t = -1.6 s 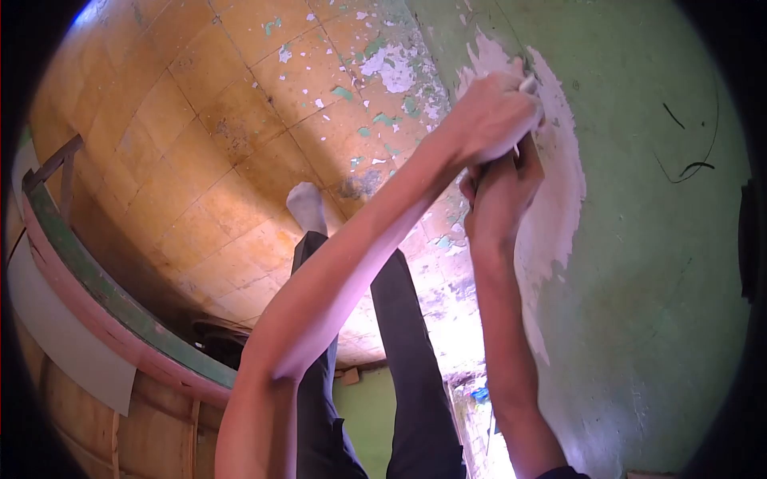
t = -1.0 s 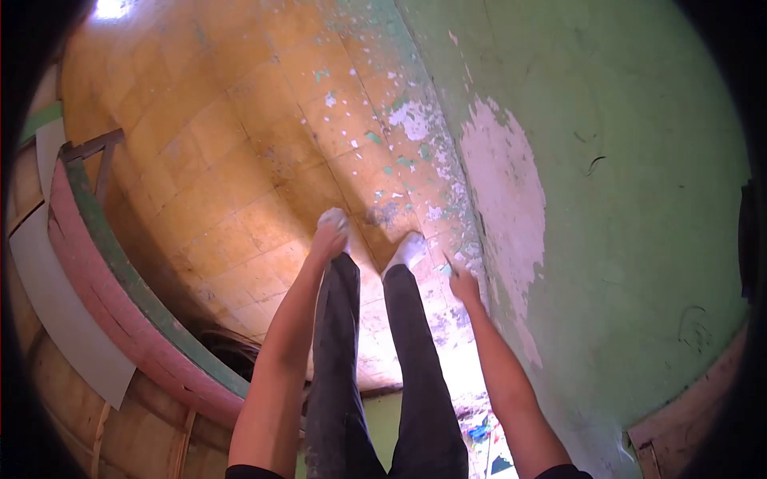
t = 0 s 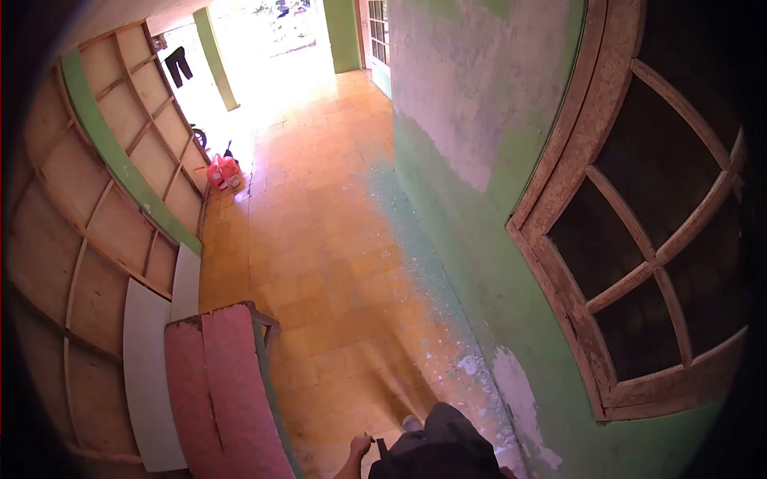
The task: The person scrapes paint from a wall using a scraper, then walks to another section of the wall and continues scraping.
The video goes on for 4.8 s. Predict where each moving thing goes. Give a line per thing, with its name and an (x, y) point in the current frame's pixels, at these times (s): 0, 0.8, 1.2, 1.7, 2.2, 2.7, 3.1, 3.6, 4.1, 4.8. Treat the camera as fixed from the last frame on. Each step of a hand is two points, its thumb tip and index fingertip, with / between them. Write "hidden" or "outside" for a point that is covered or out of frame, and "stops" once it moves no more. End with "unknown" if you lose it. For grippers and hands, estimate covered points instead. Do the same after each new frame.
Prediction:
metal paint scraper with dark handle: (488, 433) (401, 298) (422, 360) (353, 373) (374, 355) (438, 340) (482, 324) (486, 329) (490, 337) (492, 340)
rolled piece of grey sandpaper: (369, 438) (309, 325) (288, 272) (352, 207) (426, 241) (444, 313) (482, 315) (483, 320) (488, 329) (490, 331)
left hand: (371, 439)/(370, 441) (290, 345)/(292, 353) (290, 270)/(290, 278) (355, 211)/(351, 213) (427, 245)/(421, 245) (444, 319)/(441, 318) (482, 322)/(481, 323) (485, 329)/(486, 328) (488, 335)/(487, 334) (489, 339)/(490, 340)
right hand: (490, 410)/(494, 411) (398, 308)/(404, 304) (416, 357)/(413, 362) (351, 368)/(352, 372) (372, 348)/(378, 361) (437, 340)/(440, 342) (479, 323)/(481, 324) (483, 329)/(485, 328) (487, 335)/(488, 338) (488, 339)/(490, 340)

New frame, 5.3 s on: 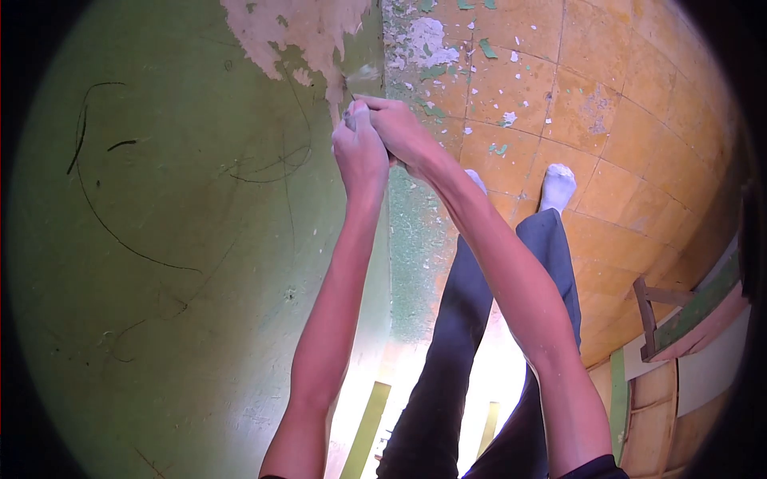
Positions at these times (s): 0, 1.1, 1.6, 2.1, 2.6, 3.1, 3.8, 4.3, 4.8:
metal paint scraper with dark handle: (351, 98) (355, 91) (371, 55) (366, 76) (360, 57) (377, 33) (387, 54) (349, 147) (365, 108)
rolled piece of grey sandpaper: (350, 122) (329, 209) (314, 193) (318, 195) (325, 196) (325, 197) (329, 200) (347, 218) (341, 229)
left hand: (357, 106)/(364, 116) (335, 182)/(341, 170) (326, 168)/(326, 150) (330, 171)/(340, 153) (338, 173)/(345, 157) (339, 173)/(344, 155) (343, 173)/(344, 158) (353, 193)/(343, 169) (348, 201)/(336, 182)
right hand: (358, 112)/(346, 103) (358, 105)/(352, 89) (365, 61)/(363, 46) (369, 86)/(364, 73) (360, 65)/(359, 53) (374, 44)/(374, 33) (383, 51)/(377, 44) (355, 162)/(354, 139) (365, 116)/(363, 101)

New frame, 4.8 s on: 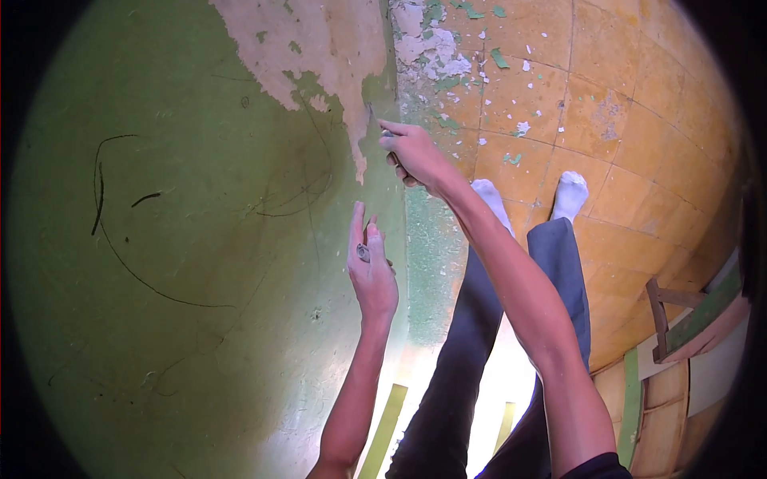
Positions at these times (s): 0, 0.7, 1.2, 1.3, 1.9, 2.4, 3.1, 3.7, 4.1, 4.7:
metal paint scraper with dark handle: (382, 129) (385, 108) (379, 137) (378, 141) (382, 106) (376, 152) (407, 156) (376, 151) (377, 154) (370, 143)
rolled piece of grey sandpaper: (364, 253) (390, 240) (416, 245) (420, 247) (442, 258) (423, 253) (399, 191) (348, 140) (351, 151) (399, 234)
left hand: (371, 226)/(357, 206) (398, 215)/(387, 197) (427, 222)/(423, 212) (431, 227)/(428, 218) (451, 238)/(454, 226) (434, 229)/(431, 217) (416, 179)/(428, 179) (375, 137)/(377, 148) (369, 141)/(380, 150) (371, 146)/(382, 159)
right hand: (383, 139)/(380, 121) (386, 117)/(383, 100) (384, 150)/(377, 128) (384, 155)/(375, 135) (385, 123)/(379, 104) (381, 165)/(370, 155) (425, 192)/(416, 160) (456, 242)/(459, 208) (392, 195)/(389, 152) (420, 255)/(418, 201)

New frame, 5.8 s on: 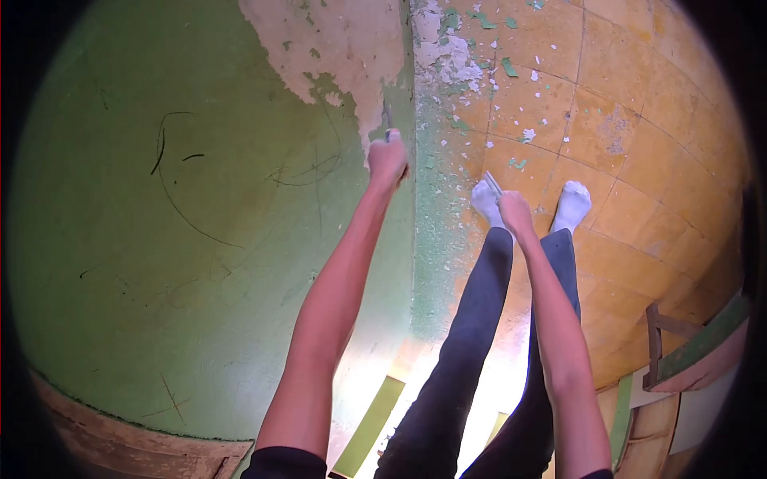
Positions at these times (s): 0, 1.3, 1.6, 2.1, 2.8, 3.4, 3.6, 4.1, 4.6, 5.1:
metal paint scraper with dark handle: (388, 129) (387, 128) (389, 115) (415, 107) (405, 140) (401, 130) (405, 131) (398, 129) (402, 106) (403, 127)
rolled piece of grey sandpaper: (494, 186) (528, 218) (530, 223) (512, 179) (386, 172) (342, 171) stops
left hand: (393, 130)/(399, 150) (397, 134)/(396, 144) (393, 113)/(395, 122) (423, 107)/(430, 120) (393, 139)/(401, 161) (343, 139)/(343, 128) (346, 139)/(344, 128) unknown
right hand: (500, 198)/(501, 204) (527, 225)/(533, 228) (529, 228)/(534, 232) (515, 187)/(511, 191) (394, 147)/(384, 149) (400, 138)/(395, 117) (408, 138)/(406, 115) (401, 147)/(399, 120) (415, 131)/(401, 98) (413, 145)/(400, 116)

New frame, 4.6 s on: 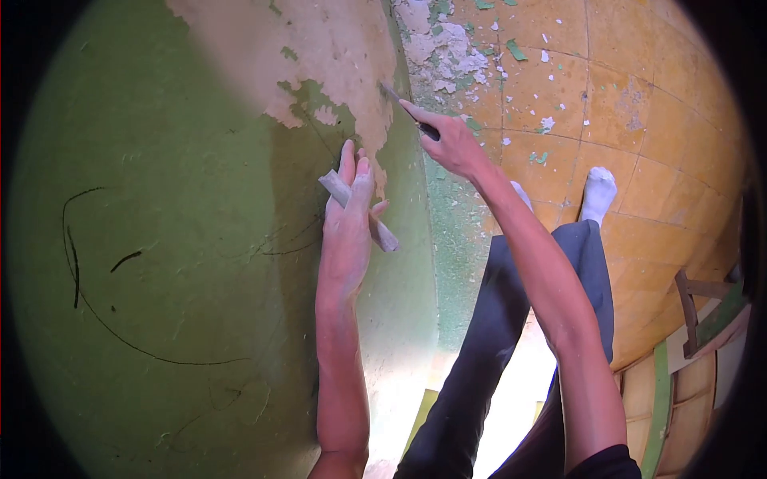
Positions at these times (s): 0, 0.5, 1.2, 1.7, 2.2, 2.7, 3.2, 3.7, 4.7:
metal paint scraper with dark handle: (410, 113) (415, 139) (412, 130) (412, 94) (421, 91) (417, 115) (415, 116) (412, 116) (396, 196)
rolled piece of grey sandpaper: (359, 211) (360, 210) (363, 208) (365, 207) (365, 206) (368, 207) (371, 208) (369, 207) (359, 266)
right hand: (431, 141)/(407, 103) (433, 159)/(410, 125) (419, 146)/(406, 124) (417, 110)/(408, 86) (423, 109)/(409, 86) (427, 129)/(405, 101) (423, 136)/(408, 109) (416, 123)/(409, 116) (401, 217)/(397, 201)

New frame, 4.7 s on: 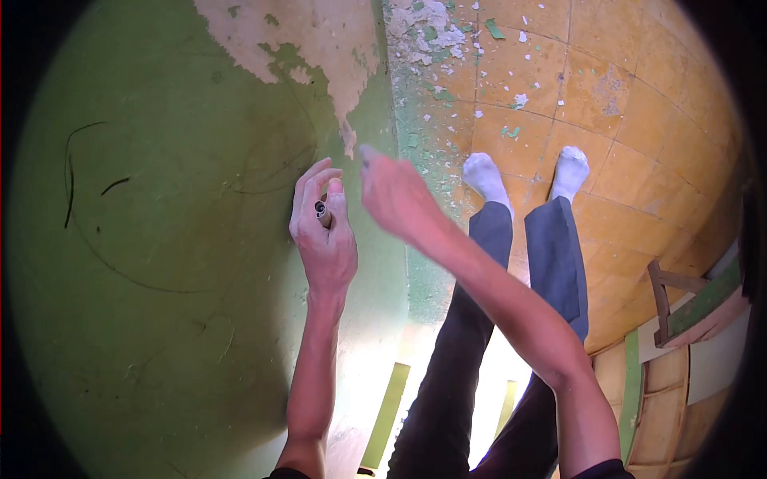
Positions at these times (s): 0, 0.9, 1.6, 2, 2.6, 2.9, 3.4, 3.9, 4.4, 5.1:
metal paint scraper with dark handle: (362, 152) (371, 143) (379, 140) (385, 120) (386, 127) (389, 112) (388, 112) (393, 86) (394, 103) (513, 186)
rolled piece of grey sandpaper: (322, 212) (328, 226) (361, 243) (355, 254) (372, 266) (347, 262) (368, 273) (445, 284) (360, 257) (391, 294)
left hand: (332, 182)/(341, 176) (337, 199)/(342, 188) (369, 218)/(369, 206) (360, 231)/(359, 217) (375, 240)/(371, 225) (355, 236)/(349, 216) (370, 246)/(366, 229) (444, 262)/(440, 245) (363, 244)/(356, 223) (396, 285)/(395, 277)
right hand: (365, 171)/(363, 158) (380, 153)/(374, 144) (386, 147)/(381, 135) (390, 132)/(385, 120) (393, 135)/(389, 120) (389, 122)/(387, 107) (390, 118)/(387, 105) (393, 96)/(394, 95) (392, 108)/(391, 101) (514, 192)/(507, 174)

